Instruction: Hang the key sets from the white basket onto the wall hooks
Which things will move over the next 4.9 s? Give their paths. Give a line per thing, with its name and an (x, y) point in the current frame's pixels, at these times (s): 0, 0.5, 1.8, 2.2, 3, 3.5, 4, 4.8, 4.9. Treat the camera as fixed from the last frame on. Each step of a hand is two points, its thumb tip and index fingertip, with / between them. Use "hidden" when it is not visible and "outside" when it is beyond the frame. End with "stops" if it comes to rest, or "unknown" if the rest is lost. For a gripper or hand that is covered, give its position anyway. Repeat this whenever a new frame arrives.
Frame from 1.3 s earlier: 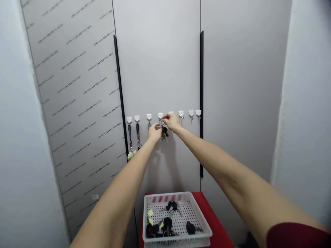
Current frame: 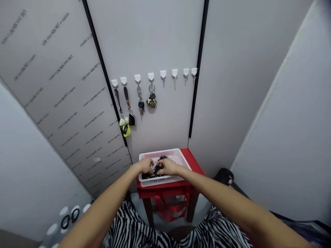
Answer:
pair of black-headed keys: (158, 167) (162, 154) (156, 136) (157, 128) (162, 104) (164, 92) stops
bunch of black-headed keys: (163, 160) (163, 160) (163, 160) (163, 160) (163, 160) (163, 160) (163, 164) (171, 127) (173, 114)
left hand: (152, 174)/(154, 168) (155, 160)/(157, 153) (153, 136)/(153, 132) (148, 129)/(150, 126) (159, 115)/(161, 112) (157, 158)/(158, 154) (156, 169)/(158, 167) (159, 132)/(160, 131) (163, 124)/(164, 122)
right hand: (159, 173)/(156, 168) (165, 153)/(164, 153) (161, 135)/(159, 134) (161, 124)/(162, 126) unknown

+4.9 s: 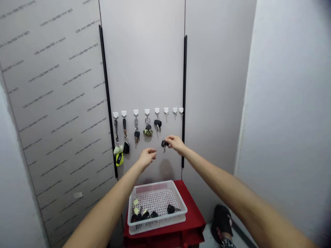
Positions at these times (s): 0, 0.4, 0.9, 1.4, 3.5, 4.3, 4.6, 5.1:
bunch of black-headed keys: (165, 145) (166, 133) (167, 122) stops
black-headed keys on a ring: (151, 215) (151, 215) (151, 215) hidden hidden (175, 123) stops
black-headed keys on a small ring: (136, 218) (136, 218) (136, 218) (136, 218) (136, 218) (139, 214) (144, 217) (148, 212)
small black key set: (171, 209) (171, 209) (171, 209) (171, 209) (171, 209) (169, 210) (164, 189) (164, 194)
left hand: (156, 154)/(157, 152) (161, 141)/(162, 140) (157, 151)/(158, 150) (145, 226)/(149, 219) (158, 157)/(159, 154) (146, 209)/(151, 202) (141, 221)/(147, 217) (147, 216)/(147, 211)

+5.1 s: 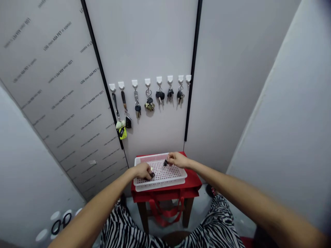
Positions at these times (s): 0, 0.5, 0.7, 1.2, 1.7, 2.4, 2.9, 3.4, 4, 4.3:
black-headed keys on a small ring: (151, 175) (149, 146) (156, 145) (165, 138) (173, 123) (190, 88) (187, 92) stops
small black key set: (166, 163) (149, 177) stops
left hand: (150, 178)/(150, 174) (151, 145)/(150, 143) (155, 142)/(154, 140) (163, 135)/(164, 133) (169, 120)/(173, 119) (175, 104)/(177, 99) (170, 109)/(171, 105) (173, 108)/(174, 104) (144, 112)/(133, 102) (139, 96)/(120, 78)
right hand: (167, 161)/(169, 162) (159, 152)/(155, 152) (159, 143)/(156, 146) (164, 135)/(164, 138) (175, 120)/(176, 122) (192, 83)/(192, 85) (190, 85)/(189, 86) (192, 83)/(191, 83) (160, 116)/(162, 100) (147, 98)/(156, 72)

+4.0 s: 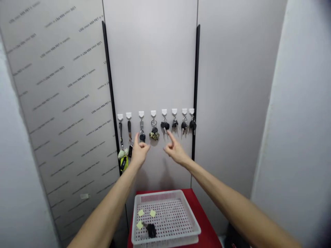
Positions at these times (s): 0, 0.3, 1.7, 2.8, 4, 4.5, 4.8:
neon yellow fob keychain with black strap: (123, 157) (123, 157) (113, 136) (147, 208) stops
black fob keychain with brown strap: (130, 143) (130, 143) (121, 122) (176, 216) stops
key set with silver clip: (142, 135) (142, 135) (139, 122) (164, 195) hidden hidden hidden
pair of black-headed keys: (165, 126) (165, 126) (165, 126) (165, 126) (167, 186) hidden hidden
left hand: (150, 146)/(139, 134) (147, 136)/(130, 117) (124, 109)/(122, 110) (160, 152)/(156, 147) unknown
right hand: (166, 151)/(167, 133) (155, 138)/(164, 114) (139, 115)/(139, 118) (172, 149)/(168, 146) (172, 189)/(170, 186) (189, 131)/(192, 126) (187, 118)/(185, 120)

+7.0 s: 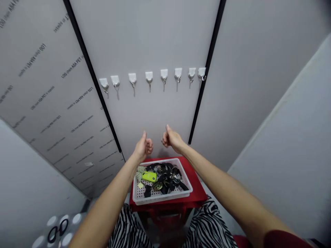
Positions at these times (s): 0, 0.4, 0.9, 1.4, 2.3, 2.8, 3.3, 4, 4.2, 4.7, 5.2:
neon yellow fob keychain with black strap: (147, 176) (147, 176) (147, 176) (153, 177) (149, 161) (142, 163) (139, 163) (156, 173) (155, 176) (136, 154) (113, 131)
left hand: (146, 132)/(151, 147) (143, 116)/(152, 135) (150, 147)/(152, 159) (149, 181)/(153, 174) (147, 155)/(149, 154) (139, 153)/(142, 153) (137, 155)/(138, 155) (158, 159)/(161, 156) (155, 157)/(157, 154) (127, 128)/(125, 128) (95, 96)/(95, 101)
right hand: (168, 127)/(167, 142) (170, 111)/(166, 128) (158, 141)/(161, 155) (166, 175)/(168, 175) (153, 176)/(150, 163) (158, 164)/(158, 168) (166, 156)/(164, 156) (158, 150)/(158, 148) (156, 145)/(155, 142) (123, 116)/(124, 110) (98, 88)/(100, 87)

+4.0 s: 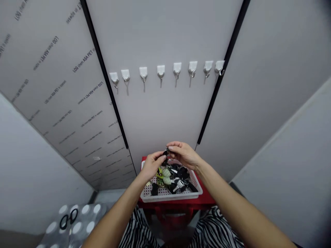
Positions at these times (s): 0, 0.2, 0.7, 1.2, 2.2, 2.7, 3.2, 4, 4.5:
neon yellow fob keychain with black strap: (165, 172) (163, 175) (144, 152) (121, 126) (125, 127) stops
key set with yellow-black charm: (164, 183) (164, 183) (164, 183) (164, 183) (164, 183) (164, 183) (164, 183) (166, 168) (160, 166)
left hand: (168, 158)/(171, 155) (165, 156)/(166, 153) (137, 124)/(135, 124) (105, 90)/(105, 96) unknown
right hand: (169, 148)/(168, 147) (167, 143)/(166, 140) (134, 111)/(135, 105) (108, 81)/(110, 81) (157, 140)/(155, 141) (172, 176)/(168, 170) (175, 167)/(175, 169) (170, 157)/(170, 160) (166, 160)/(162, 160)

